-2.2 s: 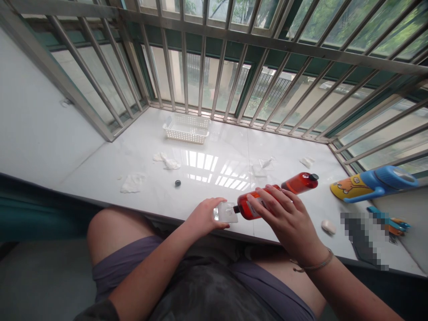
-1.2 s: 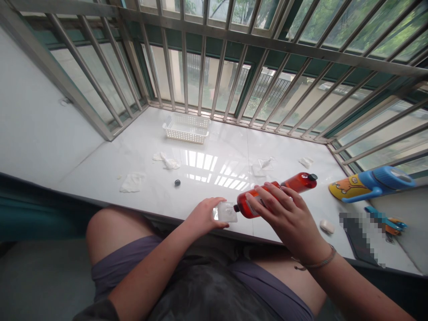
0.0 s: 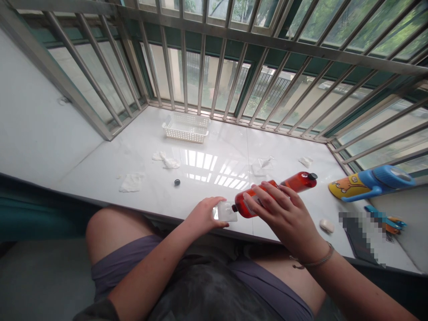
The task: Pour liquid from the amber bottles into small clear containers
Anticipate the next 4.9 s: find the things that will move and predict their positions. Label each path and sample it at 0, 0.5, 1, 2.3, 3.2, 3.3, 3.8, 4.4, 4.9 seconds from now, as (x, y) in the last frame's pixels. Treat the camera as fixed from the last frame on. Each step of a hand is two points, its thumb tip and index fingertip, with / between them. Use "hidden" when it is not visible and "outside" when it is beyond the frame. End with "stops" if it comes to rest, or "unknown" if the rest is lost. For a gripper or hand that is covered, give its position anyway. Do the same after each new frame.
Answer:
black bottle cap: (177, 182) (177, 182) (177, 182) (175, 180) (271, 204) (268, 203) stops
left hand: (228, 227)/(228, 201) (228, 227)/(229, 202) (227, 227)/(227, 201) (180, 180)/(179, 175) (256, 220)/(252, 194) (256, 222)/(255, 190) (261, 217)/(262, 190) stops
right hand: (265, 204)/(246, 197) (260, 204)/(242, 198) (262, 210)/(248, 197) (266, 225)/(283, 210) (266, 205)/(264, 197) (264, 202)/(262, 196) (262, 203)/(261, 198) (268, 213)/(274, 205) (274, 212)/(279, 208)

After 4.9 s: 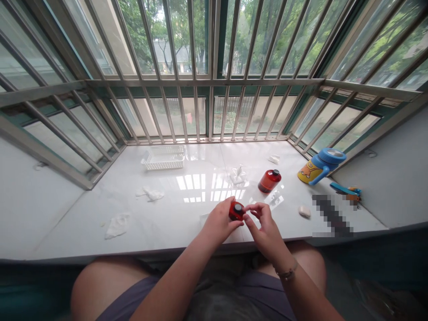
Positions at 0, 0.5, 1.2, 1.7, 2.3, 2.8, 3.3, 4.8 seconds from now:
amber bottle: (235, 212) (236, 212) (237, 213) (252, 208) stops
black bottle cap: (238, 209) (239, 208) (238, 207) (257, 201) stops
small white cap: hidden hidden hidden (157, 195) (167, 193) (206, 215) (209, 221) (210, 220)
left hand: (241, 224)/(237, 198) (241, 223)/(237, 199) (242, 235)/(236, 197) (150, 201)/(157, 193) (167, 196)/(165, 191) (207, 219)/(208, 214) (212, 234)/(206, 209) (211, 234)/(206, 213)
right hand: (246, 215)/(251, 210) (243, 217)/(250, 209) (236, 221)/(245, 205) (249, 211)/(266, 200) (259, 212)/(280, 198) (251, 226)/(266, 212) (223, 231)/(224, 216) (223, 234)/(226, 217)

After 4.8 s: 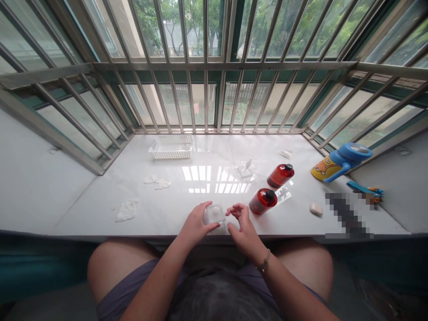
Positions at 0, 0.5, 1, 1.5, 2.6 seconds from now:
small clear square container: (215, 216) (213, 216) (213, 216) (218, 213) (243, 195)
small white cap: (216, 210) (215, 212) (217, 210) (221, 208) (246, 190)
left hand: (217, 225)/(212, 204) (217, 225)/(212, 204) (217, 223)/(213, 204) (218, 220)/(216, 201) (243, 204)/(238, 186)
right hand: (229, 225)/(233, 209) (229, 225)/(233, 211) (213, 213)/(225, 201) (219, 216)/(237, 194) (260, 197)/(259, 186)

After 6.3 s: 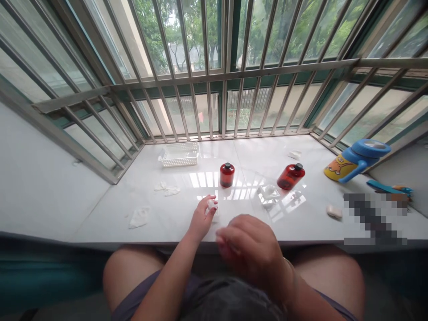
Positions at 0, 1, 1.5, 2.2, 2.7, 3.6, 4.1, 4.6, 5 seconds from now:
amber bottle: (227, 176) (227, 176) (227, 176) (227, 176) (227, 176) (227, 176) (227, 176) (227, 176) (215, 181)
black bottle cap: (227, 166) (227, 166) (227, 166) (227, 166) (227, 166) (227, 166) (227, 166) (227, 167) (214, 171)
small white cap: (211, 204) (210, 204) (210, 204) (204, 197) (203, 195) (173, 187) hidden hidden hidden
left hand: (214, 206)/(215, 200) (219, 210)/(210, 202) (220, 210)/(211, 198) (209, 201)/(207, 197) (206, 199)/(207, 196) (174, 190)/(176, 186) (208, 175)/(207, 166) (231, 168)/(234, 165) (220, 173)/(221, 172)
right hand: (225, 232)/(218, 232) (216, 221)/(219, 200) (215, 220)/(219, 200) (214, 220)/(218, 201) stops

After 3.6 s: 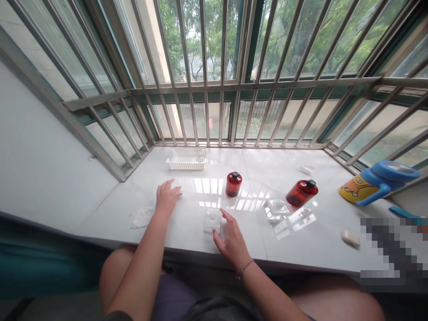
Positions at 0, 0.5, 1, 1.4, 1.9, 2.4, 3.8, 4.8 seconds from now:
amber bottle: (233, 185) (233, 185) (234, 185) (221, 189) (197, 195) (200, 200) stops
black bottle cap: (235, 176) (235, 176) (235, 175) (221, 178) (195, 185) (197, 190) (198, 190) hidden
left hand: (179, 193)/(182, 190) (215, 182)/(215, 172) (239, 177)/(242, 174) (227, 181)/(228, 180) (202, 188)/(201, 187) (201, 197)/(196, 190) (201, 194)/(202, 185) (163, 212)/(172, 206)

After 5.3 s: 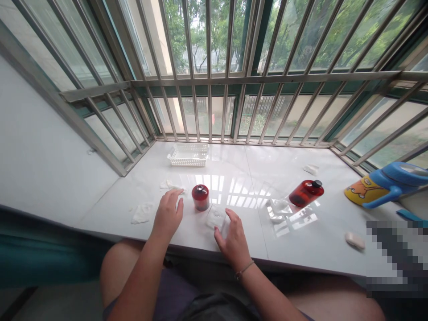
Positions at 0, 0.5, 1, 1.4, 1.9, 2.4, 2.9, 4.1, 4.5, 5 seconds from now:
amber bottle: (201, 198) (201, 198) (201, 198) (201, 198) (201, 198) (198, 195) (231, 244) (261, 242) (261, 240) (258, 230)
small clear square container: (215, 219) (215, 219) (215, 219) (215, 219) (215, 219) (215, 219) (215, 219) (215, 215) (219, 217) (228, 233)
black bottle cap: hidden (173, 201) (173, 201) (172, 201) (174, 206) (175, 211) stops
left hand: (180, 200)/(185, 190) (209, 216)/(215, 204) (222, 240)/(228, 237) (175, 200)/(172, 198) (191, 206)/(184, 194) (207, 201)/(196, 188) (241, 259)/(229, 222) (220, 223)/(209, 200) (224, 228)/(213, 207) (231, 248)/(230, 218)
right hand: (219, 227)/(226, 211) (220, 227)/(226, 211) (219, 228)/(226, 211) (219, 228)/(225, 211) (219, 228)/(225, 210) (218, 228)/(226, 210) (225, 251)/(242, 226) (250, 246)/(267, 229) (254, 244)/(266, 225) (264, 234)/(259, 218)

